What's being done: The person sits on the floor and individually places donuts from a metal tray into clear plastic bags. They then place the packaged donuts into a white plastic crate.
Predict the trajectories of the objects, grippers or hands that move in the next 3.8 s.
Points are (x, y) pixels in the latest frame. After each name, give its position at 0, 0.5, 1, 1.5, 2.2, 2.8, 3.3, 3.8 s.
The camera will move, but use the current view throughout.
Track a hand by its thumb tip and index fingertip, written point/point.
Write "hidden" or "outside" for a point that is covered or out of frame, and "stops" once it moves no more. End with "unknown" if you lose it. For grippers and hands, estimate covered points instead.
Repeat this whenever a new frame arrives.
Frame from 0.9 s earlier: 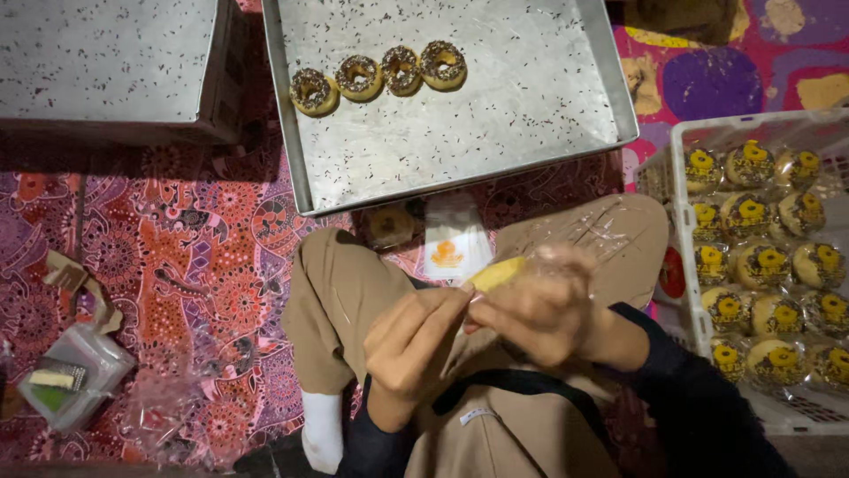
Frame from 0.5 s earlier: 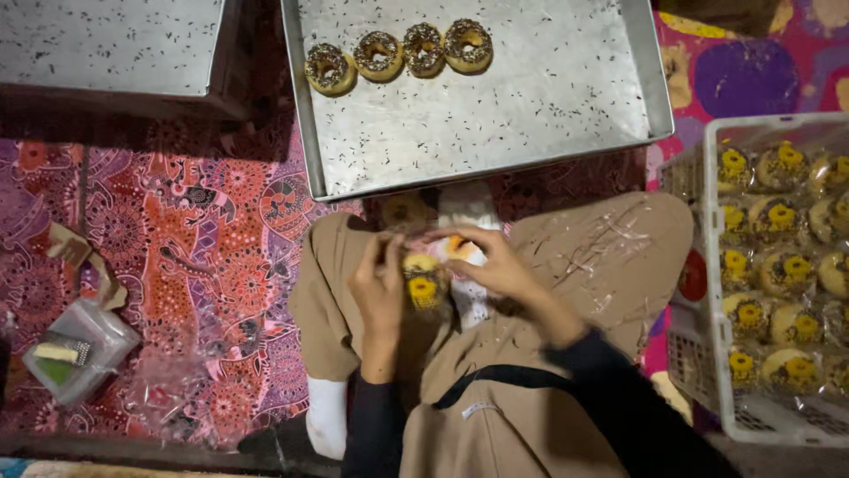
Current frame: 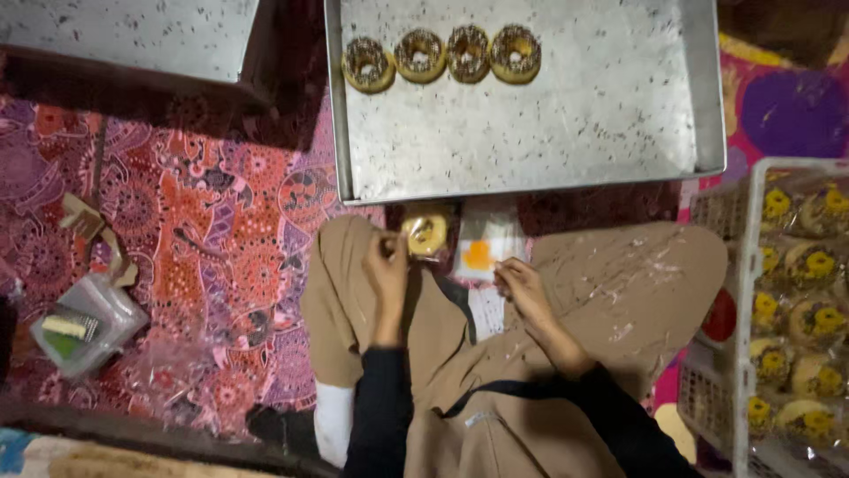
donut in clear plastic bag: (426, 234) (445, 248) (328, 189) hidden hidden hidden hidden hidden
chocolate sprinkle donut: (515, 53) (515, 53) (515, 53) (515, 53) (515, 53) (531, 118) (551, 223) (477, 238)
clear plastic bag with yellow logo: hidden hidden hidden hidden (560, 206) (411, 157) (464, 205) (469, 238)
left hand: (402, 241)/(395, 245) (447, 251)/(441, 241) (332, 181)/(321, 187) (272, 126)/(272, 122) (508, 237)/(498, 199) (364, 147)/(384, 139) (427, 197)/(447, 185) (491, 247)/(475, 182)
right hand: (497, 268)/(492, 276) (514, 300)/(516, 300) (514, 295)/(515, 292) (491, 235)/(503, 227) (514, 252)/(512, 202) (539, 146)/(556, 97) (553, 253)/(584, 211) (523, 296)/(539, 246)

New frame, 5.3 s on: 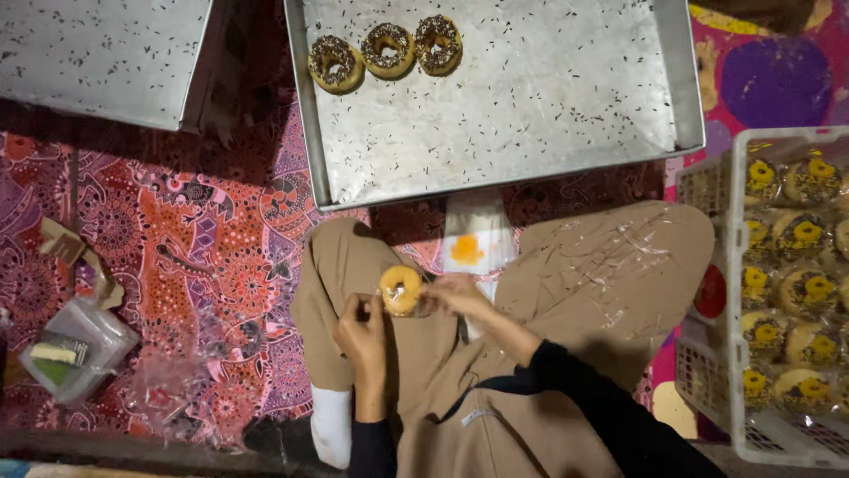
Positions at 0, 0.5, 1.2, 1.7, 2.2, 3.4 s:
chocolate sprinkle donut: (401, 288) (402, 221) stops
chocolate sprinkle donut: (438, 45) (438, 45) (434, 45) (433, 220) (524, 395) (392, 283)
clear plastic bag with yellow logo: (402, 291) (402, 221) stops
clear plastic bag with yellow logo: hidden (466, 232) (333, 199) (424, 220) (521, 388) (390, 286)
left hand: (377, 284)/(372, 293) (459, 228)/(451, 230) (285, 193)/(294, 172) (382, 213)/(396, 165) (465, 330)/(491, 313) (364, 284)/(363, 289)
right hand: (430, 275)/(434, 282) (471, 252)/(468, 244) (423, 73)/(456, 37) (453, 255)/(458, 201) (521, 358)/(505, 342) (445, 257)/(448, 260)

